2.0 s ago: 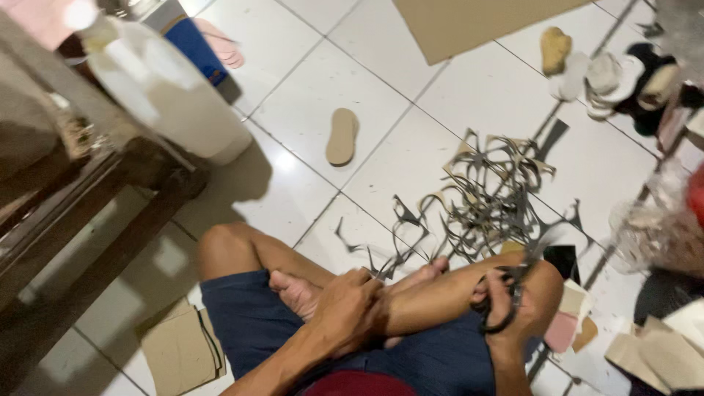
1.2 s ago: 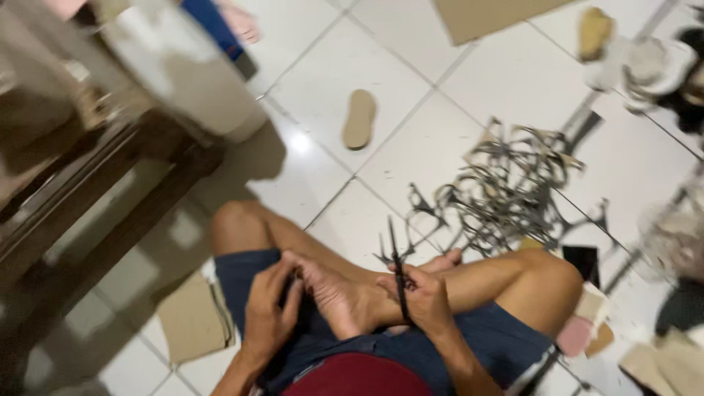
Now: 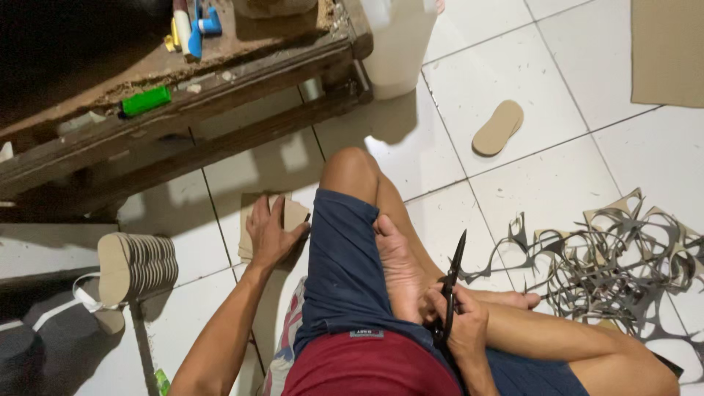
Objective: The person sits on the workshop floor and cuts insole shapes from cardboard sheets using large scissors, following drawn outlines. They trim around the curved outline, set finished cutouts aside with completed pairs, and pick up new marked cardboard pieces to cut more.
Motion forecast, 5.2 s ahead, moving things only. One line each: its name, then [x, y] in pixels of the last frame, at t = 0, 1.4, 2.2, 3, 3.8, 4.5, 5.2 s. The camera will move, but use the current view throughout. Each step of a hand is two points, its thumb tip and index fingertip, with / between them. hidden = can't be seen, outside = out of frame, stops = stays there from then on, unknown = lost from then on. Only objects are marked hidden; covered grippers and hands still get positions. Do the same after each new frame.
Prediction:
large black scissors: [450, 286] [469, 290] [461, 302] [473, 314] [479, 322] stops
marked cardboard sheet / tan insole with grey back: [273, 223] [465, 186] [462, 202] [460, 233] [468, 259] [451, 284] [423, 294]
left hand: [317, 221]/[285, 181] [459, 233]/[463, 244] [458, 224]/[453, 247] [453, 240]/[448, 260] [468, 239]/[467, 258] [475, 255]/[477, 272] [470, 267]/[469, 283]
right hand: [431, 293]/[431, 286] [466, 310]/[445, 274] [440, 314]/[446, 308] [451, 324]/[448, 325] [462, 320]/[460, 307] [462, 320]/[460, 309] [459, 330]/[455, 318]

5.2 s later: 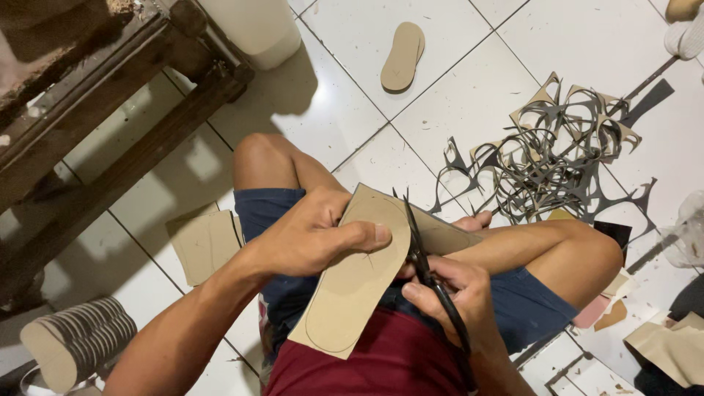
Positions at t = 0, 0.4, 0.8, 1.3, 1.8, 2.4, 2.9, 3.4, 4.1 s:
large black scissors: [425, 270] [422, 270] [429, 259] [431, 261] [432, 267] [427, 269] [432, 272] [424, 279] [436, 291]
marked cardboard sheet / tan insole with grey back: [356, 270] [339, 270] [342, 223] [341, 231] [344, 231] [337, 204] [357, 182] [365, 199] [393, 239]
left hand: [379, 233]/[388, 247] [363, 237]/[372, 245] [380, 210]/[393, 207] [386, 222]/[400, 235] [382, 230]/[402, 232] [382, 222]/[381, 237] [357, 187]/[365, 190] [364, 196]/[365, 219] [389, 235]/[390, 253]
right hand: [410, 286]/[407, 273] [409, 292]/[408, 281] [411, 276]/[408, 260] [417, 289]/[402, 260] [428, 293]/[410, 265] [423, 296]/[402, 267] [427, 302]/[410, 279] [412, 311]/[405, 288] [409, 286]/[406, 264]

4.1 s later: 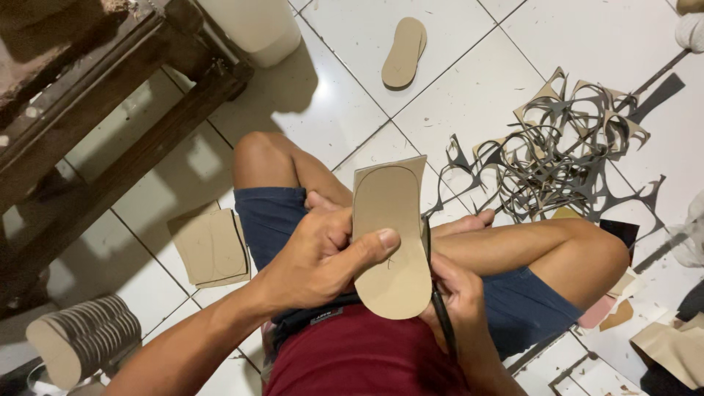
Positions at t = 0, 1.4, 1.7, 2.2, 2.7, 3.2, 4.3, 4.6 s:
large black scissors: [436, 291] [434, 288] [432, 280] [425, 284] [430, 265] [429, 269] [429, 285] [426, 282]
marked cardboard sheet / tan insole with grey back: [391, 240] [394, 291] [383, 295] [361, 304] [349, 240] [344, 242] [343, 215] [345, 215]
left hand: [387, 236]/[388, 254] [396, 245]/[413, 243] [394, 246]/[412, 243] [387, 259]/[397, 268] [417, 267]/[409, 234] [383, 231]/[405, 235] [388, 235]/[404, 244] [390, 238]/[385, 254]
right hand: [408, 287]/[406, 264] [413, 286]/[414, 284] [407, 288]/[406, 277] [404, 301]/[397, 273] [419, 296]/[407, 270] [419, 295]/[402, 265] [435, 316]/[408, 273] [429, 319]/[403, 271]

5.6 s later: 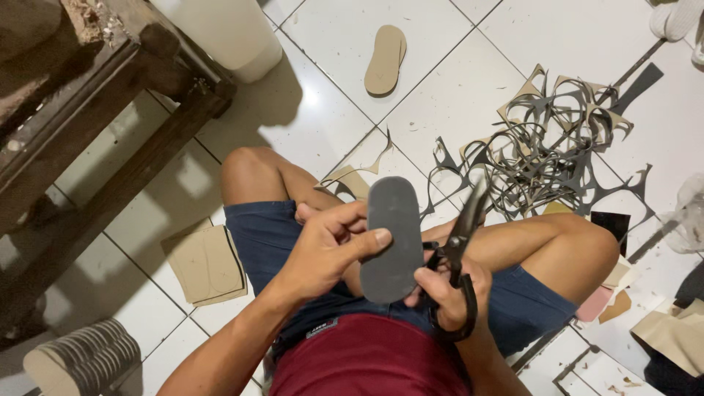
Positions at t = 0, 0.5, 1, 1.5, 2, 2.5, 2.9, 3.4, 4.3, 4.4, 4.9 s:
large black scissors: [458, 251] [435, 280] [430, 276] [431, 282] [451, 256] [446, 251] [440, 285] [438, 274] [439, 272] [442, 266] [454, 276]
marked cardboard sheet / tan insole with grey back: [392, 240] [398, 241] [354, 208] [354, 220] [386, 236] [406, 233] [413, 254] [412, 271] [387, 266] [381, 265] [444, 264]
left hand: [380, 234]/[395, 215] [384, 229]/[397, 221] [352, 226]/[388, 227] [363, 246]/[395, 245] [379, 229]/[387, 229] [393, 236]/[405, 222] [400, 229]/[405, 215] [397, 238]/[407, 224] [382, 235]/[389, 227] [377, 233]/[384, 226] [423, 261]/[427, 208]
right hand: [425, 271]/[422, 262] [409, 277]/[409, 259] [419, 298]/[409, 280] [417, 322]/[425, 305] [435, 260]/[426, 267] [422, 264]/[417, 270] [422, 268]/[399, 282] [429, 269]/[428, 253] [421, 283]/[426, 281] [425, 280]/[429, 282] [438, 268]/[406, 246]

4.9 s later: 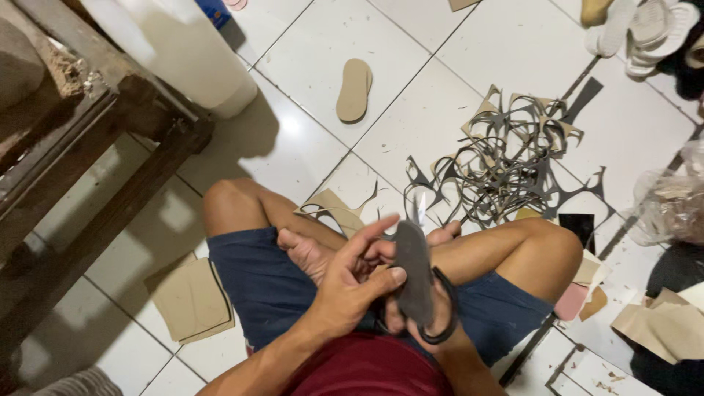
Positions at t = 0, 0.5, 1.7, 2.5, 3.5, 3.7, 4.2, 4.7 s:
large black scissors: [433, 286] [422, 261] [501, 198] [413, 255] [418, 297] [412, 289] [404, 281] [402, 281]
marked cardboard sheet / tan insole with grey back: [412, 272] [366, 239] [457, 133] [349, 92] stops
cardboard piece with one insole outline: [333, 211] [333, 211] [333, 214] [335, 199] [366, 287] [357, 291] [342, 301] [326, 302]
left hand: [398, 273]/[398, 222] [361, 237]/[369, 220] [360, 250]/[350, 220] [336, 200]/[338, 181] [360, 247]/[347, 281] [357, 245]/[332, 284] [357, 254]/[329, 288] [355, 258]/[297, 278]
right hand: [418, 280]/[386, 262] [409, 264]/[408, 285] [441, 175]/[442, 175] [407, 267]/[402, 276] [393, 285]/[390, 274] [393, 288]/[386, 279] [389, 301]/[380, 275] [390, 305]/[386, 283]

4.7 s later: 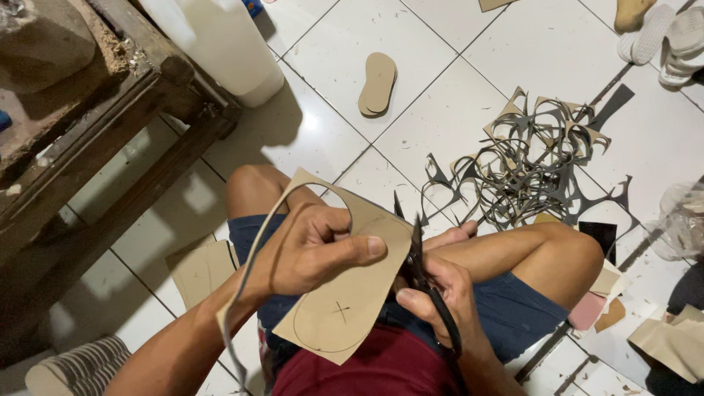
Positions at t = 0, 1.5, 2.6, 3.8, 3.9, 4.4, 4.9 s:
large black scissors: [417, 273] [424, 271] [414, 276] [429, 293] [430, 294] [433, 308] [429, 298]
cardboard piece with one insole outline: [347, 280] [335, 232] [332, 208] [377, 225] [377, 227] [383, 254] [385, 270]
left hand: [376, 243]/[318, 258] [375, 237]/[383, 259] [372, 237]/[358, 254] [376, 235]/[385, 252] [376, 237]/[384, 258] [370, 228]/[382, 240] [377, 237]/[389, 247]
right hand: [404, 295]/[401, 274] [414, 295]/[403, 259] [414, 312]/[398, 270] [402, 294]/[399, 267] [407, 295]/[402, 272] [414, 283]/[399, 269] [406, 289]/[399, 266]

